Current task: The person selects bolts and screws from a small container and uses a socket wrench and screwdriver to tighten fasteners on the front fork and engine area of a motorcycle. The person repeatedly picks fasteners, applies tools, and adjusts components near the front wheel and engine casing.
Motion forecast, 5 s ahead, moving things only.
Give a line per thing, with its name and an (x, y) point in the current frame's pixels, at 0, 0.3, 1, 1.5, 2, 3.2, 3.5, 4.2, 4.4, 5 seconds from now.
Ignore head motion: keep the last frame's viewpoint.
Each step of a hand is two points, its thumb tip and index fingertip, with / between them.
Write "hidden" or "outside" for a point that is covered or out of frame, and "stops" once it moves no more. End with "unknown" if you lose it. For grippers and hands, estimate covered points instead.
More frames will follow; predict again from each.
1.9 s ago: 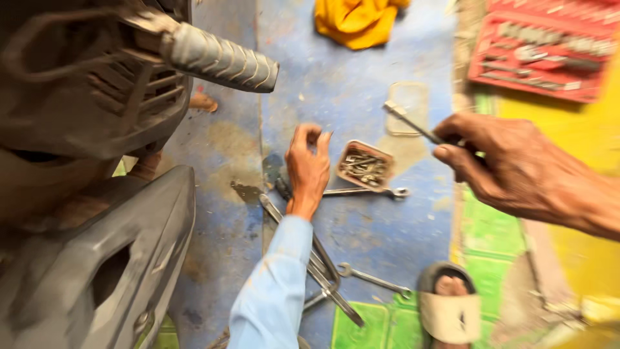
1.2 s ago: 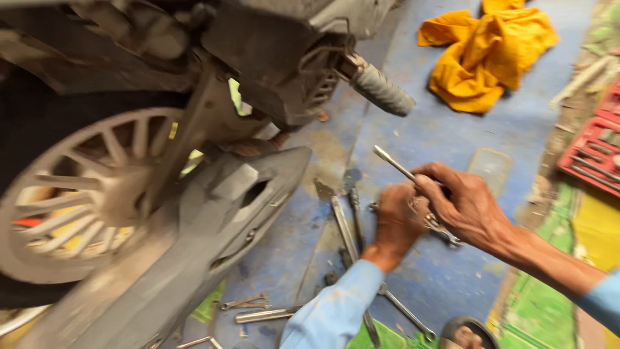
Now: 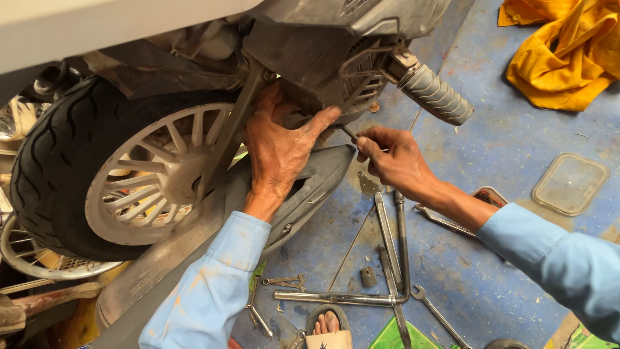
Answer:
black-handled socket screwdriver: (358, 142) (358, 143) (359, 139) (362, 133) hidden (361, 135) (370, 138) (371, 141) (367, 135) (368, 144)
left hand: (337, 112)/(295, 84) (336, 111)/(290, 80) (337, 112)/(292, 82) (342, 105)/(287, 72) (343, 104)/(285, 69) (348, 104)/(295, 79) stops
right hand: (361, 142)/(357, 146) (360, 135)/(357, 144) (350, 140)/(360, 139) (355, 132)/(362, 139) (361, 139)/(371, 134) (361, 149)/(358, 128) (372, 131)/(365, 143) (369, 132)/(365, 137) (362, 139)/(366, 128) (369, 137)/(363, 139)

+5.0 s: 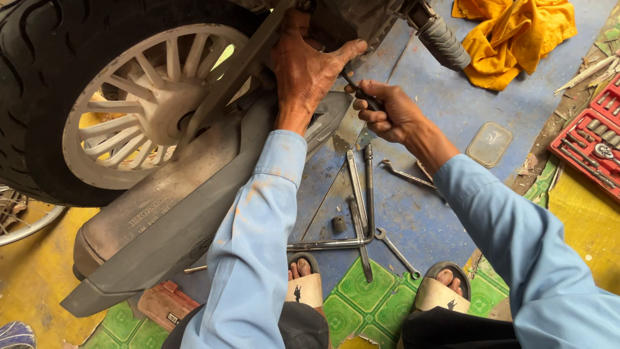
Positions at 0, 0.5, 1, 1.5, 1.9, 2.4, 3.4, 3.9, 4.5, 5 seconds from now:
right hand: (364, 86)/(356, 89) (361, 84)/(359, 87) (355, 89)/(357, 76) (354, 97)/(351, 75) (354, 94)/(364, 93) (358, 90)/(370, 83) (358, 85)/(359, 103) (352, 94)/(365, 100) (355, 96)/(366, 92) (360, 82)/(361, 95)

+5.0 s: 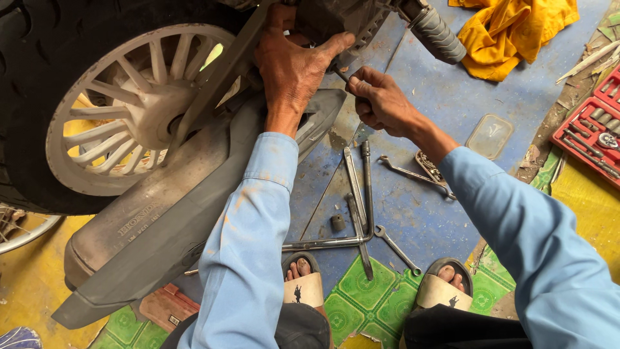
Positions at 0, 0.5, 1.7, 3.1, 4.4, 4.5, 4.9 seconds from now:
black-handled socket screwdriver: (351, 83) (350, 83) outside outside outside outside outside
right hand: (353, 77)/(355, 91) (348, 83)/(349, 92) (447, 1)/outside outside outside stops

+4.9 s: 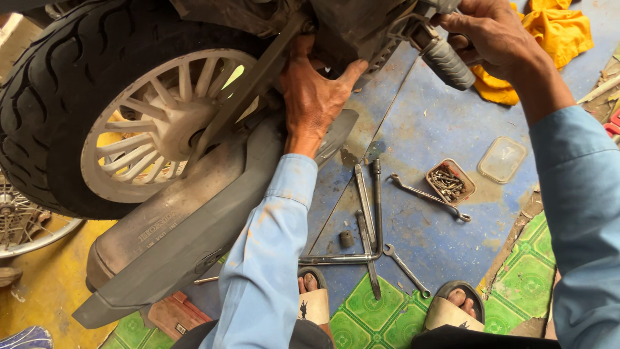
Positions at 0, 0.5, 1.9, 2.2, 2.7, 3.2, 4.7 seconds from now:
black-handled socket screwdriver: (458, 14) (459, 36) (537, 130) (526, 118) (487, 125) (514, 157) (489, 189)
left hand: (363, 64)/(314, 34) (365, 65)/(316, 39) (370, 68)/(309, 33) (367, 72)/(313, 42) (372, 110)/(346, 95) (459, 189)/(458, 171) (457, 191)/(445, 182)
right hand: (446, 19)/(440, 28) (457, 38)/(450, 46) (525, 145)/(536, 132) (522, 135)/(531, 121) (484, 135)/(487, 126) (510, 163)/(510, 154) (475, 192)/(477, 192)

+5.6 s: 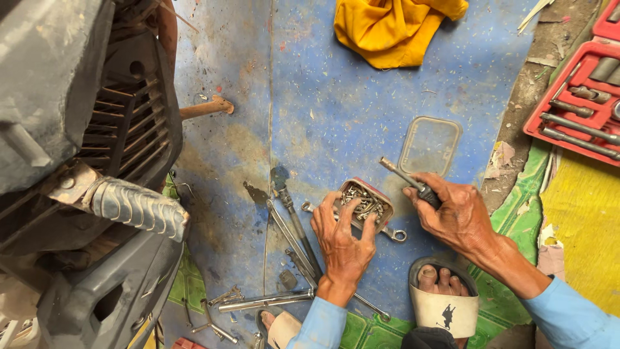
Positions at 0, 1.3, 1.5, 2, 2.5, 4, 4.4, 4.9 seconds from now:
black-handled socket screwdriver: (419, 187) (415, 193) (414, 195) (422, 195) (419, 196) (356, 195) (250, 128) (220, 108)
small metal bolt: hidden hidden hidden hidden hidden (292, 172) (167, 86) (142, 72)
left hand: (372, 217)/(358, 199) (361, 223)/(343, 196) (359, 229)/(350, 209) (373, 221)/(364, 207) (372, 214)/(371, 205) (299, 176)/(300, 166) (179, 105)/(190, 87) (153, 93)/(165, 74)
right hand: (412, 194)/(415, 177) (408, 200)/(413, 183) (407, 202)/(412, 185) (413, 202)/(418, 184) (412, 206)/(416, 184) (352, 205)/(354, 192) (251, 144)/(248, 116) (221, 124)/(215, 95)

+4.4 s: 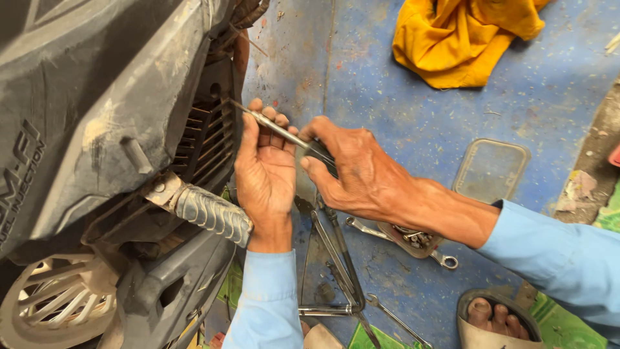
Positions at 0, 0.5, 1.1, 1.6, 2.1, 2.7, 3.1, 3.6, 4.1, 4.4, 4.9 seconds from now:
black-handled socket screwdriver: (309, 147) (282, 127) (273, 119) (275, 114) (274, 115) (263, 112) (253, 109) (266, 111) (288, 115) (314, 118) (442, 157)
small metal bolt: (239, 107) (219, 94) (218, 93) (221, 92) (220, 93) hidden hidden hidden hidden hidden hidden
left hand: (246, 122)/(256, 106) (226, 111)/(236, 94) (226, 108)/(238, 88) (229, 106)/(239, 88) (230, 106)/(240, 93) (230, 106)/(243, 85) (228, 104)/(239, 90) (248, 127)/(259, 113) (236, 124)/(243, 110) (234, 128)/(241, 111) (235, 128)/(239, 116)
right hand: (309, 162)/(308, 135) (283, 142)/(280, 116) (277, 137)/(275, 116) (281, 132)/(277, 113) (284, 131)/(276, 111) (258, 120)/(265, 115) (246, 122)/(266, 101) (283, 124)/(292, 108) (301, 125)/(314, 115) (329, 127)/(337, 121) (445, 160)/(453, 154)

